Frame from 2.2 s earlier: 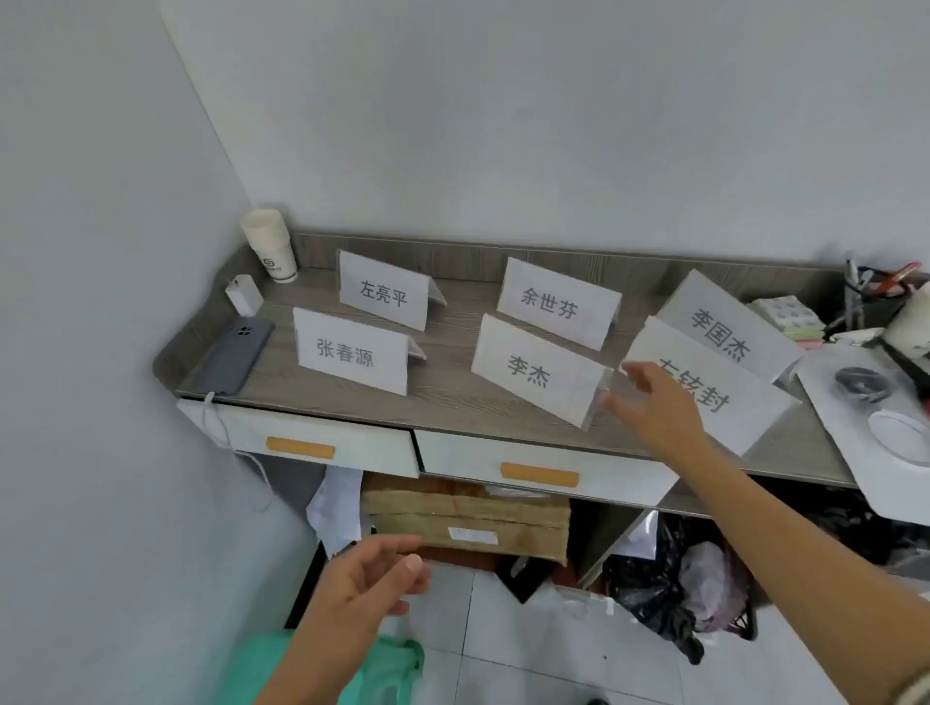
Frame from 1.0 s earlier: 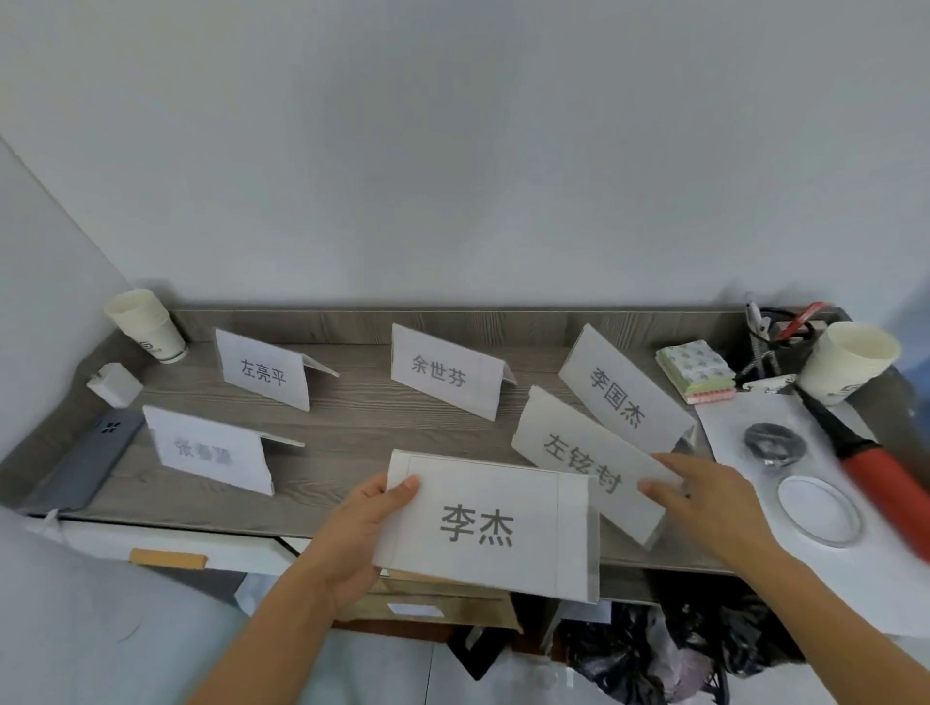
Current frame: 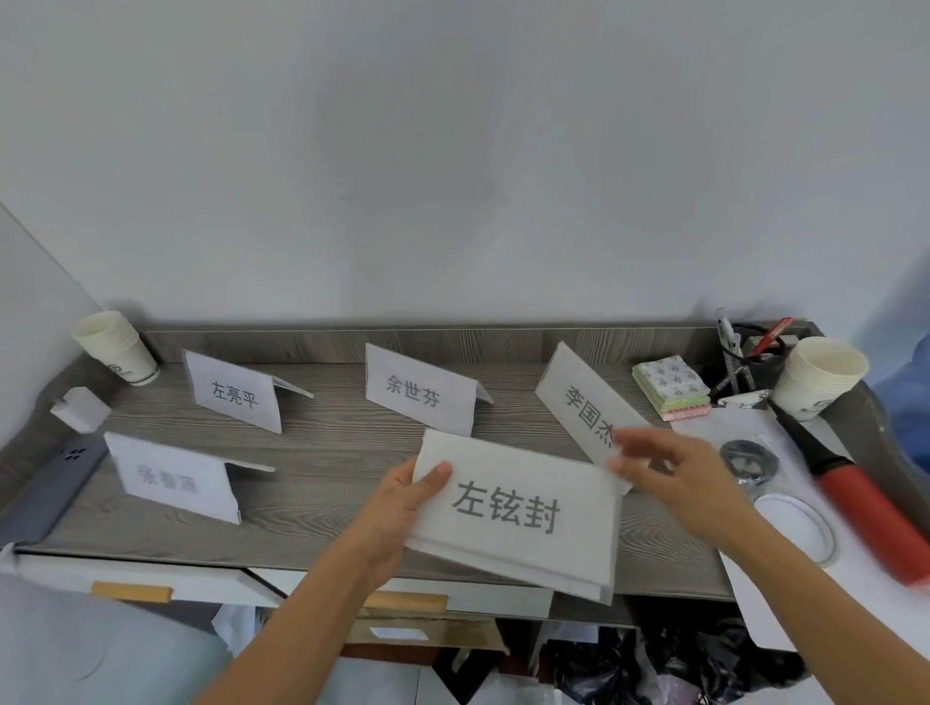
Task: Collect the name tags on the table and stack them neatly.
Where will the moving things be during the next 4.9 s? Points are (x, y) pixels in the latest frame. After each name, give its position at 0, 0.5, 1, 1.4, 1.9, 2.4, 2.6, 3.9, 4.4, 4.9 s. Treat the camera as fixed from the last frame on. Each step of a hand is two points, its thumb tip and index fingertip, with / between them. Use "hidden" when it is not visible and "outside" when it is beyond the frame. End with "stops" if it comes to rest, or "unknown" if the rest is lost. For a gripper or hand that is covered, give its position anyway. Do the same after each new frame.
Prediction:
name tag 左铉封: (516, 509) (462, 489) hidden hidden hidden hidden hidden hidden hidden hidden
name tag 李国杰: (589, 411) (628, 383) (466, 496) (471, 490) (507, 496) (507, 496) (507, 496) hidden hidden hidden
name tag 张春源: (174, 478) (174, 478) (174, 478) (174, 478) (196, 484) (211, 458) (289, 404) (490, 502) stops
name tag 左亮平: (234, 392) (234, 392) (234, 392) (234, 392) (234, 392) (234, 392) (234, 392) (234, 392) (220, 342) (418, 397)
left hand: (452, 466)/(464, 464) (407, 473)/(417, 467) (345, 447)/(414, 470) (379, 427)/(412, 453) (121, 426)/(127, 424) (108, 399)/(118, 432) (156, 357)/(174, 350) (260, 478)/(262, 482) (260, 494)/(259, 478) (310, 413)/(333, 410)
right hand: (610, 465)/(607, 440) (682, 412)/(677, 405) (524, 482)/(513, 466) (500, 485)/(519, 424) (248, 443)/(256, 426) (211, 432)/(220, 414) (273, 359)/(275, 348) (267, 378)/(285, 357) (255, 344)/(278, 358) (478, 412)/(473, 394)

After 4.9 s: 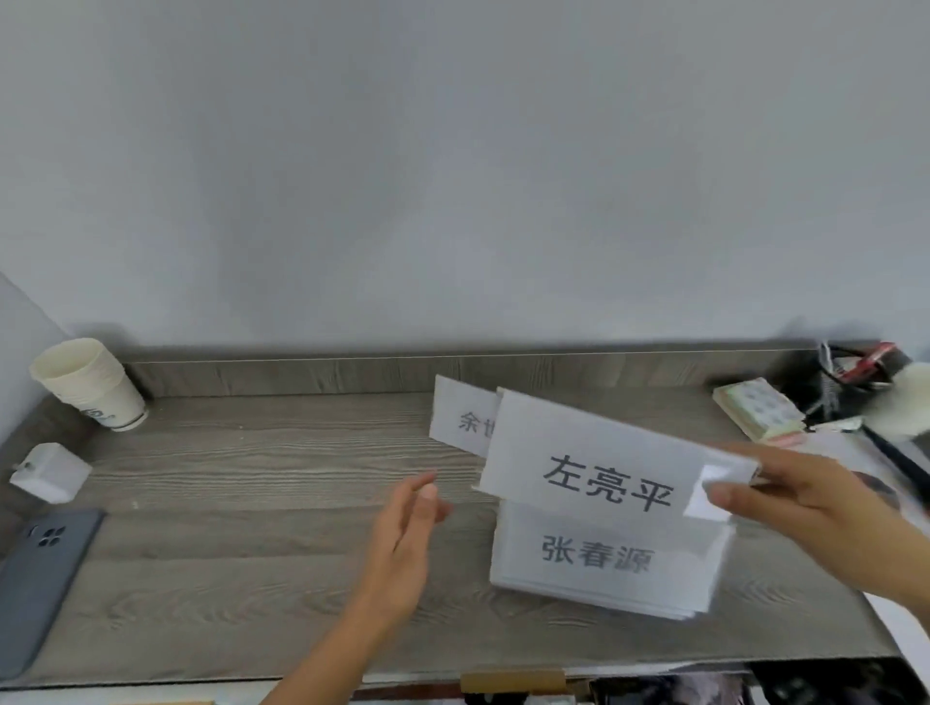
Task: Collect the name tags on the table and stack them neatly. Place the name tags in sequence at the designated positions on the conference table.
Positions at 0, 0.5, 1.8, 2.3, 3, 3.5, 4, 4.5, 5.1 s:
name tag 左亮平: (613, 477) (616, 554) hidden hidden hidden hidden hidden hidden hidden
name tag 余世芬: (465, 417) (465, 417) (631, 549) (669, 555) outside hidden hidden hidden hidden
left hand: (435, 488)/(450, 476) (537, 496)/(542, 478) (503, 456)/(526, 476) (560, 449)/(582, 467) outside unknown
right hand: (714, 502)/(681, 471) (679, 472)/(654, 423) (722, 539)/(722, 465) (763, 497)/(731, 493) outside unknown

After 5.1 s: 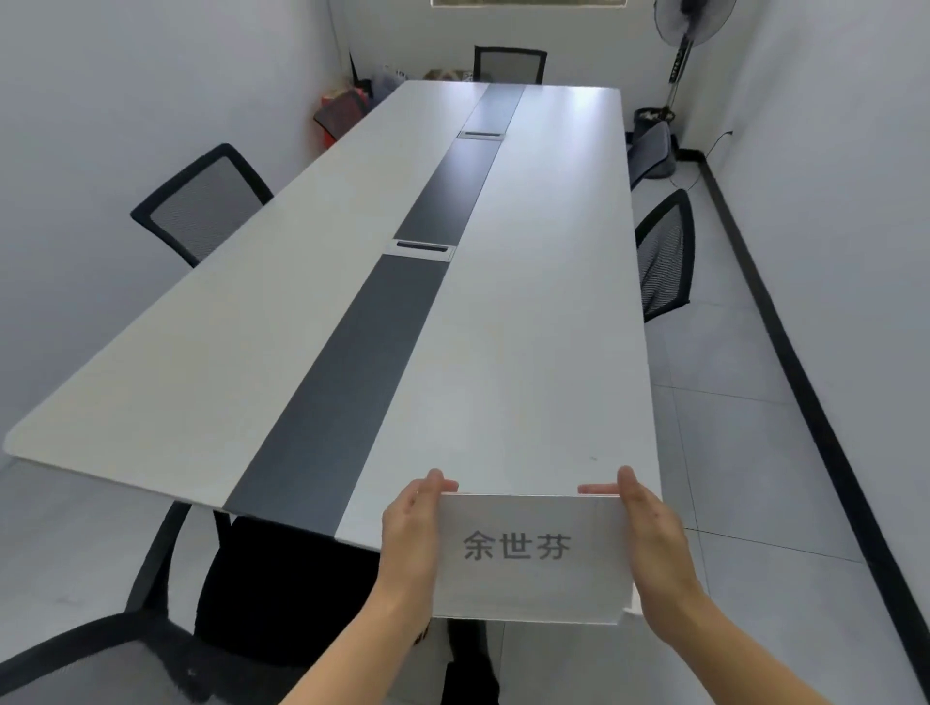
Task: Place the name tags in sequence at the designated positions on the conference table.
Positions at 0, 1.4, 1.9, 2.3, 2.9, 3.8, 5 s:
name tag 左亮平: hidden (553, 449) (553, 449) (553, 449) (553, 449) (545, 453) (259, 502)
name tag 余世芬: (529, 551) (516, 360) (396, 345) (372, 336) stops
left hand: (434, 468)/(463, 490) (466, 308)/(454, 294) (347, 397)/(325, 393) (347, 404)/(328, 402) (347, 409)/(326, 406) (498, 409)/(498, 384) (166, 548)/(196, 516)
right hand: (620, 466)/(580, 495) (548, 339)/(539, 322) (408, 325)/(410, 320) (380, 318)/(384, 311) (395, 300)/(402, 285) (570, 412)/(572, 393) (454, 395)/(453, 375)

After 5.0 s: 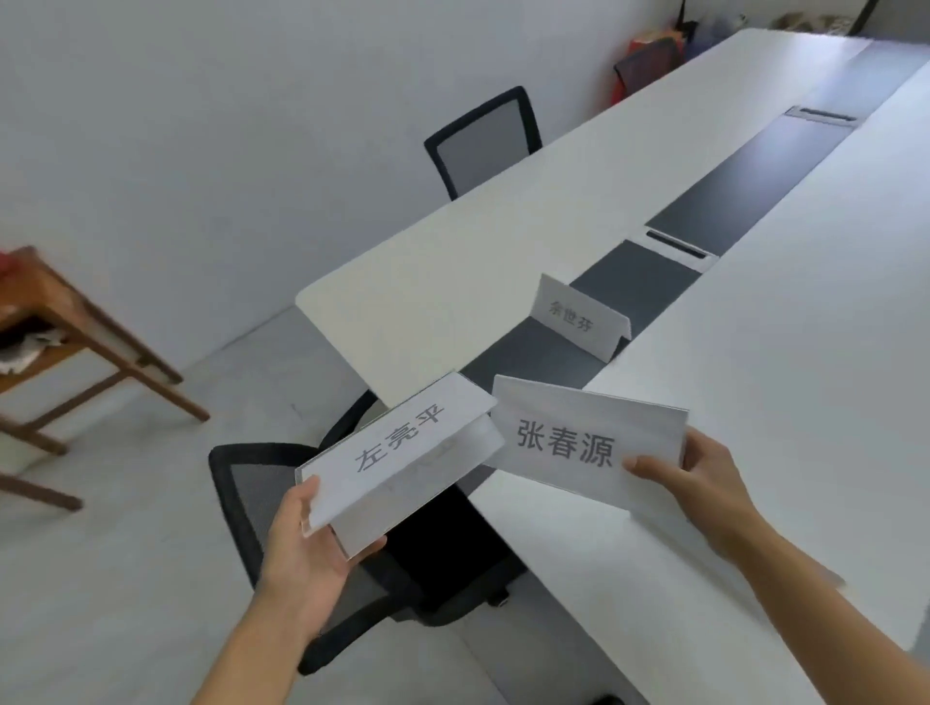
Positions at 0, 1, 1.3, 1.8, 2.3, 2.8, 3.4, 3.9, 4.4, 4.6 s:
name tag 张春源: (584, 442) outside outside outside (110, 145) (245, 99) (365, 68) (477, 89) (551, 121) (554, 147)
name tag 左亮平: (401, 454) outside outside (16, 319) (166, 228) (274, 166) (409, 116) (493, 109) (559, 127) (568, 139)
left hand: (319, 478)/(348, 461) outside outside outside (89, 187)/(104, 191) (221, 120)/(230, 124) (364, 61)/(371, 67) (462, 42)/(467, 53) (550, 54)/(549, 62) (566, 65)/(563, 73)
right hand: (622, 464)/(631, 440) (67, 466)/(77, 449) (23, 367)/(21, 356) (80, 262)/(91, 257) (156, 180)/(204, 201) (284, 142)/(297, 143) (374, 100)/(383, 101) (479, 117)/(480, 125) (540, 142)/(544, 149) (539, 162)/(546, 170)

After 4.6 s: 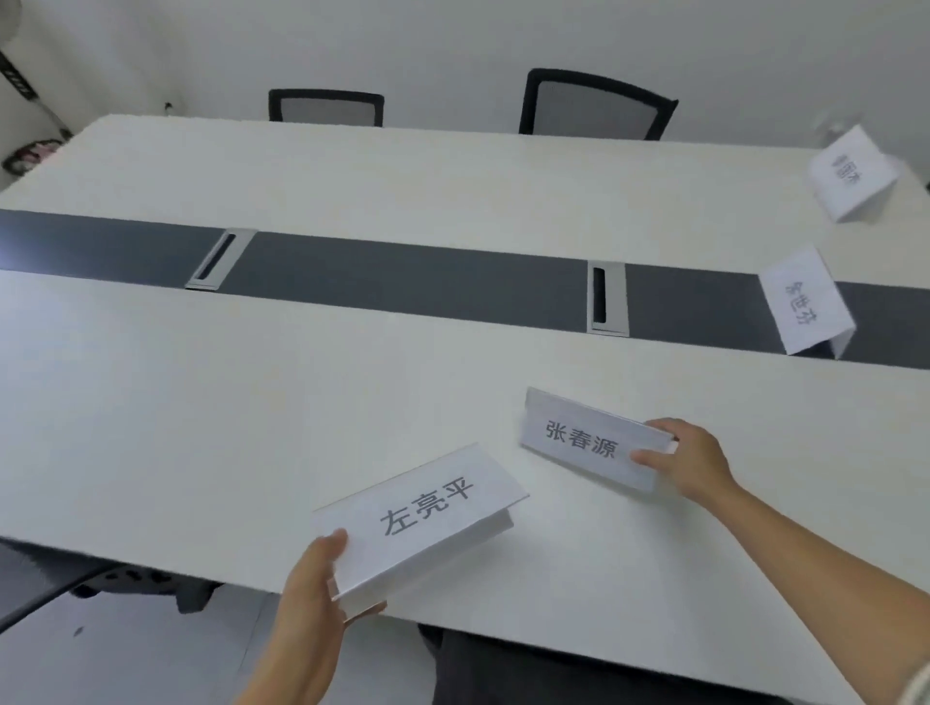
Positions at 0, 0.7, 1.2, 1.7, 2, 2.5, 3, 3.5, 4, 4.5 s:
name tag 张春源: (596, 440) (598, 383) (612, 349) (617, 349) stops
name tag 左亮平: (421, 516) (472, 473) (469, 478) (455, 486) (381, 544) outside outside outside (56, 357) (115, 323)
left hand: (347, 533)/(373, 532) (416, 482)/(431, 489) (411, 488)/(427, 494) (389, 504)/(408, 507) (281, 595)/(315, 563) outside outside outside outside outside/(6, 388)
right hand: (634, 456)/(642, 432) (590, 400)/(593, 348) (596, 362)/(608, 315) (596, 357)/(597, 318) (446, 419)/(439, 427) outside outside outside (44, 345)/(59, 334) (105, 320)/(119, 290)

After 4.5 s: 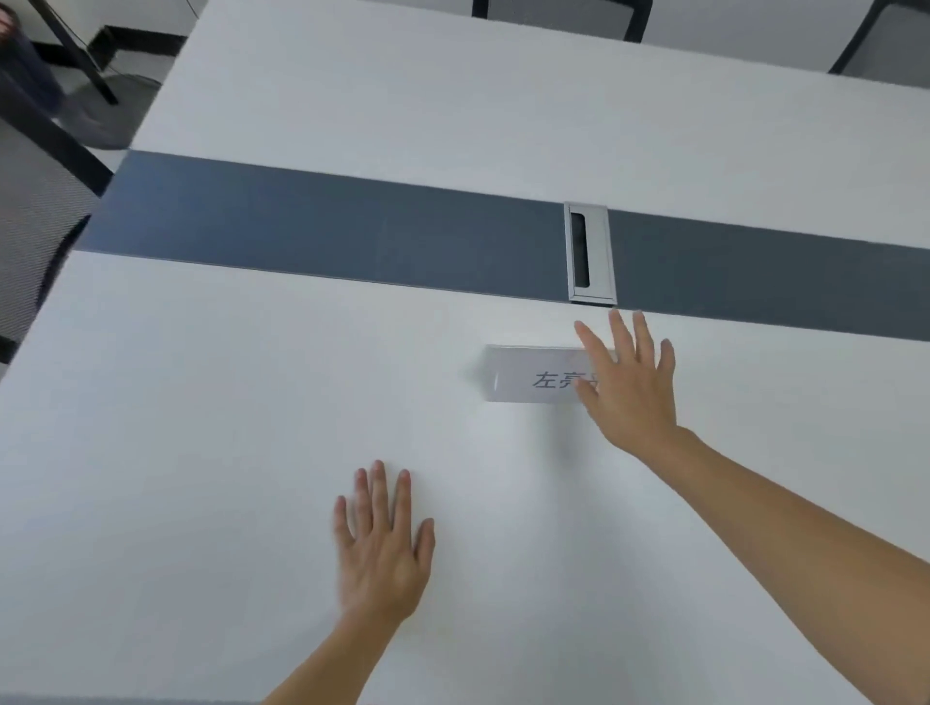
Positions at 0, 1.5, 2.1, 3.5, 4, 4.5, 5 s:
name tag 左亮平: (555, 375) (562, 331) (562, 331) hidden hidden hidden hidden
left hand: (422, 519)/(395, 479) (504, 616)/(495, 593) outside outside outside outside outside
right hand: (580, 380)/(584, 330) outside/(788, 702) outside unknown

